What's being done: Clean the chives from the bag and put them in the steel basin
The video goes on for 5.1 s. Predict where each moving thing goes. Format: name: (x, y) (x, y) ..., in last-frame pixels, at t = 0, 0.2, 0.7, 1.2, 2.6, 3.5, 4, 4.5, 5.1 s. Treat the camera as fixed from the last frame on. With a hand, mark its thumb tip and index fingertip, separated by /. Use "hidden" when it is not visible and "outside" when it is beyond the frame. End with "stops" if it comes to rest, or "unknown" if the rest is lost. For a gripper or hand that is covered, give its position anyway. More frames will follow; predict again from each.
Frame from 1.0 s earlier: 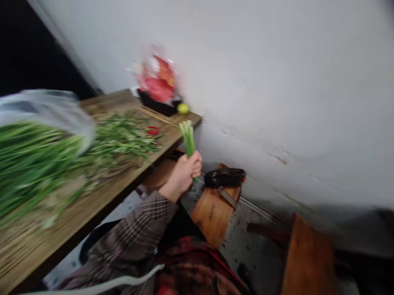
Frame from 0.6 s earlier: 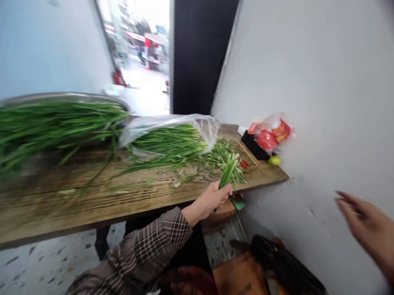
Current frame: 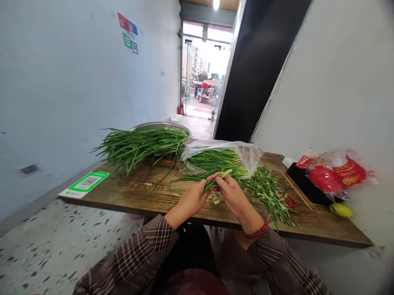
bunch of cleaned chives: (215, 180) (217, 187) (180, 130) (172, 135) hidden hidden hidden hidden hidden
left hand: (213, 192)/(214, 189) (214, 196)/(217, 191) (179, 136)/(178, 135) (176, 142)/(177, 136) (177, 134)/(177, 134) (182, 150)/(185, 143) (166, 139)/(171, 137) unknown
right hand: (217, 177)/(214, 178) (220, 183)/(217, 182) (225, 194)/(221, 193) (226, 198)/(222, 197) (225, 198)/(220, 197) (227, 196)/(222, 196) (227, 196)/(222, 197) (227, 197)/(223, 195) (245, 161)/(241, 160)

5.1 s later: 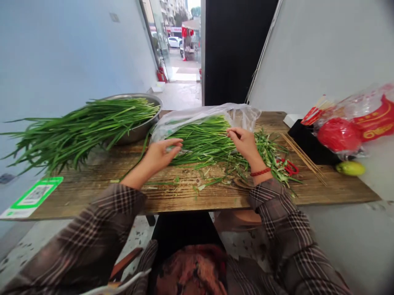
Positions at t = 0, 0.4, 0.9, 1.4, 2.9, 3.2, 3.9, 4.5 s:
small bunch of chive stalks: hidden (218, 156) (209, 156) (207, 153) (157, 125) (164, 129) (189, 146) (182, 143)
loose chive scraps: (204, 182) (204, 182) (204, 182) (204, 182) (212, 179) (273, 180) hidden hidden
left hand: (179, 146)/(181, 141) (196, 143)/(200, 145) (186, 140)/(190, 138) (208, 156)/(210, 155) (160, 129)/(164, 128) (167, 133)/(173, 127) (193, 146)/(194, 146) (188, 140)/(192, 140)
right hand: (231, 133)/(226, 133) (229, 147)/(228, 147) (222, 149)/(221, 149) (215, 148)/(214, 145) (204, 192)/(195, 180) (259, 166)/(256, 162) (225, 138)/(222, 138) (214, 143)/(213, 147)

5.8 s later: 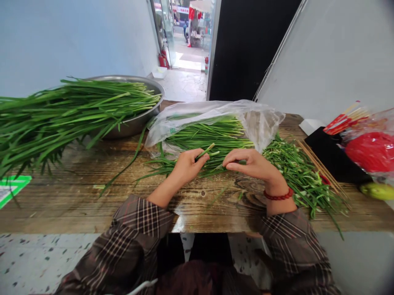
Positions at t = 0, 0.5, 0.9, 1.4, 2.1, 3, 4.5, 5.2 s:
small bunch of chive stalks: (202, 154) (207, 157) (207, 159) (211, 154) (192, 146) (193, 144) (190, 141) (136, 132)
left hand: (208, 155)/(203, 165) (212, 160)/(205, 169) (212, 161)/(206, 169) (209, 158)/(204, 164) (199, 147)/(198, 148) (198, 145)/(202, 145) (195, 143)/(196, 144) (153, 139)/(154, 145)
right hand: (226, 164)/(225, 168) (222, 148)/(219, 153) (217, 157)/(214, 157) (220, 143)/(219, 148) (218, 165)/(213, 171) (247, 141)/(243, 140) (238, 150)/(234, 150) (234, 143)/(228, 144)

